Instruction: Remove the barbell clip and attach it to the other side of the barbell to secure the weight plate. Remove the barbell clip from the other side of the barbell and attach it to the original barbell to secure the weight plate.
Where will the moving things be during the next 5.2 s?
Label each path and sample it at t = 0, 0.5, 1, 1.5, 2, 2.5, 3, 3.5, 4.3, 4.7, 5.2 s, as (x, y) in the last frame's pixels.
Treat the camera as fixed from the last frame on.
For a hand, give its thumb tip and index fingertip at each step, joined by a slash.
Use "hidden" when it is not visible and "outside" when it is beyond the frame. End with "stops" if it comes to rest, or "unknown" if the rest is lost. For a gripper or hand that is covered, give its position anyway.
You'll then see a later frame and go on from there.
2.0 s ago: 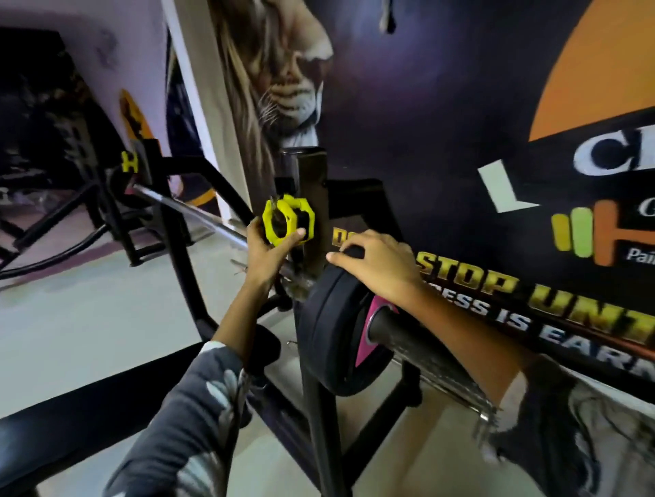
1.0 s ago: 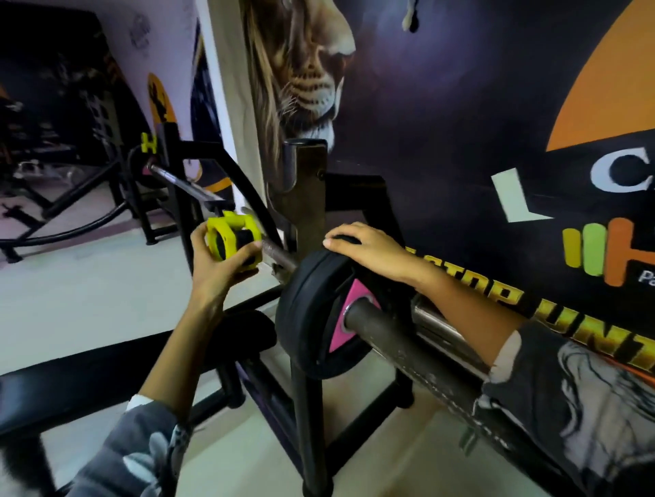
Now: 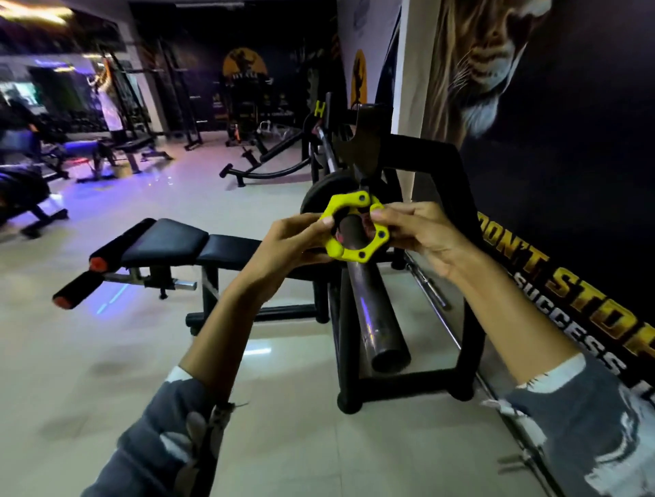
yellow barbell clip: (354, 226) (397, 374) (380, 307) (357, 229) (362, 227) (356, 226) (354, 226) (354, 226) (360, 240) (360, 240) hidden
left hand: (330, 221)/(341, 218) (367, 373)/(369, 344) (350, 324)/(347, 300) (337, 237)/(336, 235) (380, 199)/(347, 223) (351, 197)/(340, 216) (337, 214)/(332, 229) (336, 217)/(334, 234) (368, 362)/(342, 318) (282, 477)/(257, 437) outside
right hand: (369, 217)/(364, 219) (415, 368)/(417, 325) (401, 321)/(401, 297) (374, 245)/(375, 236) (381, 239)/(372, 232) (372, 231)/(369, 221) (364, 227)/(380, 177) (364, 227)/(381, 180) (408, 354)/(432, 309) (324, 473)/(317, 435) outside

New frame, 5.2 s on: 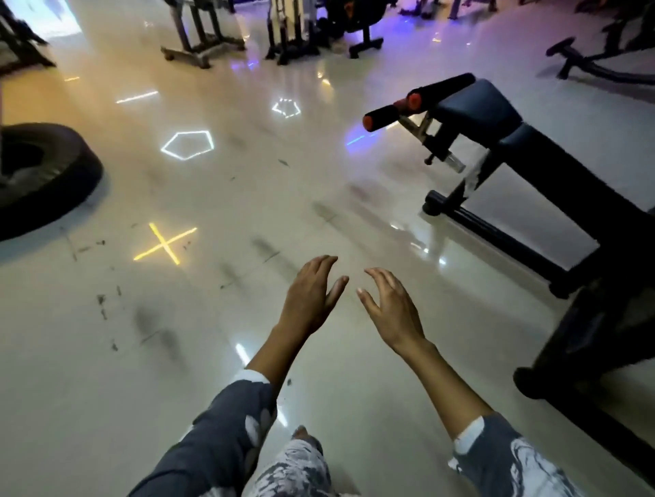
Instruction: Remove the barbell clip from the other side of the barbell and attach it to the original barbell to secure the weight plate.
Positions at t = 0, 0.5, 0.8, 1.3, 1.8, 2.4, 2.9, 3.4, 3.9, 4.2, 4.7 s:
left hand: (343, 277)/(333, 257) (291, 187)/(285, 180) (298, 128)/(293, 124) (286, 74)/(282, 74) (320, 43)/(320, 43) (370, 18)/(373, 19) (425, 22)/(429, 24) (497, 25)/(502, 28) (580, 32)/(586, 37) (635, 37)/(642, 43) outside
right hand: (359, 286)/(366, 265) (309, 187)/(314, 180) (310, 127)/(315, 127) (293, 76)/(297, 79) (327, 44)/(331, 46) (374, 18)/(378, 21) (429, 21)/(434, 25) (500, 25)/(504, 30) (579, 30)/(581, 36) (635, 38)/(638, 44) outside

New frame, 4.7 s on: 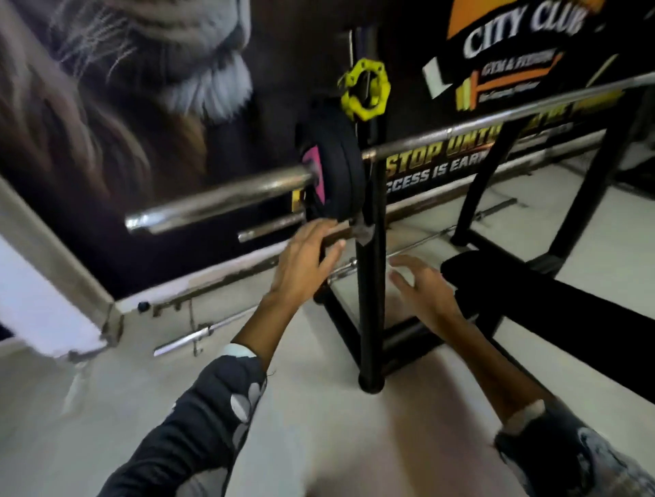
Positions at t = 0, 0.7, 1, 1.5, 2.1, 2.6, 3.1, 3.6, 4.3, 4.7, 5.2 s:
yellow barbell clip: (365, 89) (349, 84) (351, 72) (398, 125) (244, 273) (29, 269) (30, 205) (185, 180) (254, 154) (256, 154) (262, 156)
left hand: (340, 242)/(335, 223) (322, 106)/(322, 101) (324, 109)/(323, 102) (404, 166)/(397, 165) (301, 291)/(318, 265) (101, 289)/(142, 265) (96, 229)/(115, 205) (229, 193)/(248, 177) (291, 163)/(298, 131) (296, 165)/(319, 112) (292, 163)/(314, 112)
right hand: (390, 272)/(388, 262) (384, 88)/(372, 96) (383, 78)/(369, 83) (453, 143)/(436, 143) (325, 295)/(340, 272) (127, 299)/(147, 275) (99, 238)/(123, 218) (218, 206)/(239, 196) (296, 183)/(309, 183) (287, 136)/(313, 178) (313, 176)/(307, 186)

